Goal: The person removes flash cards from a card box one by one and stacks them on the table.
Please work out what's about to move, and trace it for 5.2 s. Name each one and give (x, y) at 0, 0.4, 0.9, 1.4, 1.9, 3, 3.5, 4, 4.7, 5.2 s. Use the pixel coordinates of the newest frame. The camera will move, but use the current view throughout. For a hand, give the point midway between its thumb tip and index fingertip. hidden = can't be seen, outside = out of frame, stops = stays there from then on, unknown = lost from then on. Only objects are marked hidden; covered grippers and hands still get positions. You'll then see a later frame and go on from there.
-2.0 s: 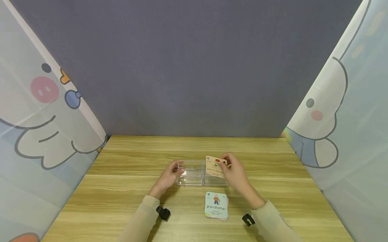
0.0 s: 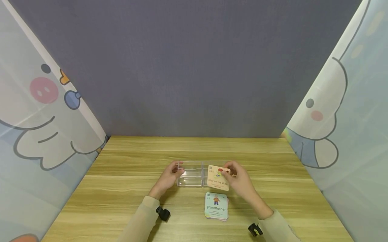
orange flash card: (218, 177) (219, 182) (219, 185) (218, 190) (218, 194) (216, 199) (215, 201) (215, 202) stops
right hand: (223, 174) (223, 177) (223, 182) (222, 187) (221, 190) (218, 196) (217, 197) (217, 197) (218, 199) (218, 201)

